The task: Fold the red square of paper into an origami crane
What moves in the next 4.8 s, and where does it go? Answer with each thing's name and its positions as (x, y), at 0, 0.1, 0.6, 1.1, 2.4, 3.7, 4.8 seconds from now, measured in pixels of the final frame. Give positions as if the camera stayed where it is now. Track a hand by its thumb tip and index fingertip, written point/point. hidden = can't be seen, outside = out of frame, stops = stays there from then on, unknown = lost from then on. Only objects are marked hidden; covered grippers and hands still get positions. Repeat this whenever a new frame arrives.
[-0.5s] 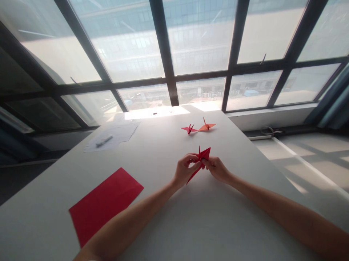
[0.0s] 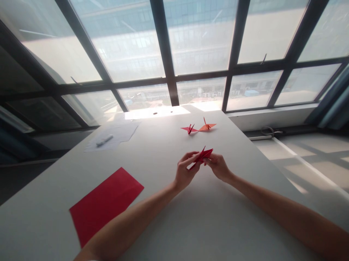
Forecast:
right hand: (203, 159)/(200, 159) (204, 159)/(199, 160) (203, 160)/(200, 159) (204, 161)/(199, 161) (202, 161)/(199, 161) (209, 154)/(210, 154) (205, 157)/(203, 157)

